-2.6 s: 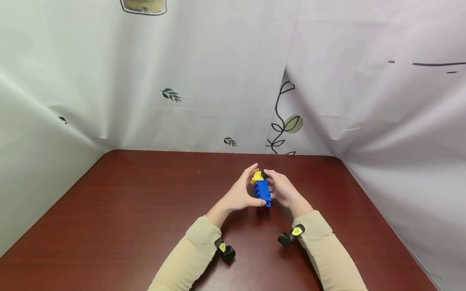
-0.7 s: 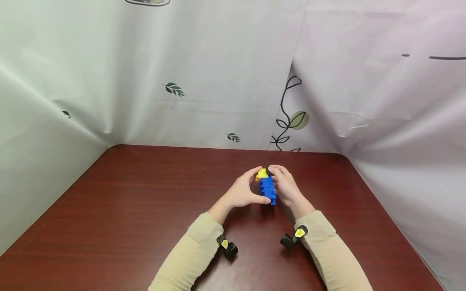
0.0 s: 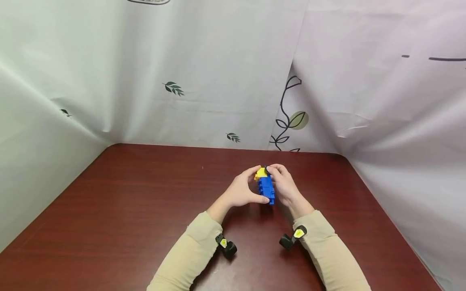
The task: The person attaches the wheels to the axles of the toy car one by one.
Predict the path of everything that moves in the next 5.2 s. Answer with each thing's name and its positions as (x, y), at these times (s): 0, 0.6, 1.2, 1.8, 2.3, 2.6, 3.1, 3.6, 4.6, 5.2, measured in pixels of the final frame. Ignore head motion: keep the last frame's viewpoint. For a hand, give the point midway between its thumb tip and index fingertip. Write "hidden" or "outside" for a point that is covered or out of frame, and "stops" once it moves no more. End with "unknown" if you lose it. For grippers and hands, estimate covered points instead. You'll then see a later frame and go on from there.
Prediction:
small black toy wheel: hidden hidden hidden (293, 197) (293, 197) (293, 197) (292, 197) (293, 197) (287, 183) (278, 173)
right hand: (267, 169) (269, 170) (267, 168) (276, 173) (287, 185) (289, 190) (291, 196) (289, 200) (283, 184) (273, 175)

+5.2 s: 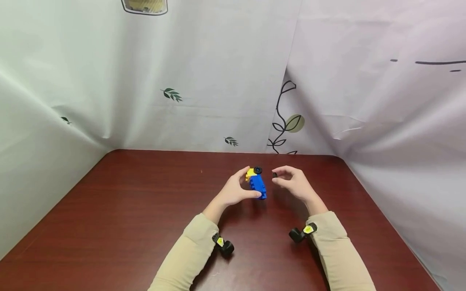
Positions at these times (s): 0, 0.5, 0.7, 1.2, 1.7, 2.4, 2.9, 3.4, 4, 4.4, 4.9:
small black toy wheel: (275, 175) (271, 176) (270, 177) (265, 179) (262, 181) (263, 182) (263, 183) stops
right hand: (271, 177) (269, 178) (267, 178) (264, 181) (261, 183) (260, 180) (260, 170) stops

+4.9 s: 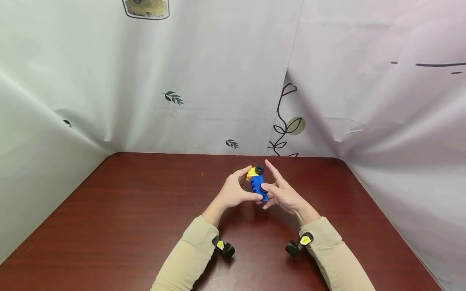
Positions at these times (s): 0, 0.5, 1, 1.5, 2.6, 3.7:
blue and yellow toy car: (257, 184) (254, 178) (251, 175) (251, 176) (256, 169) (249, 179)
small black toy wheel: (259, 170) (254, 166) (249, 163) (249, 165) (250, 177) (239, 186)
small black toy wheel: (264, 189) (261, 181) (257, 173) (257, 173) (266, 175) (258, 187)
left hand: (254, 180) (250, 175) (245, 171) (243, 170) (235, 163) (230, 172)
right hand: (261, 173) (261, 171) (258, 177) (256, 178) (268, 165) (261, 182)

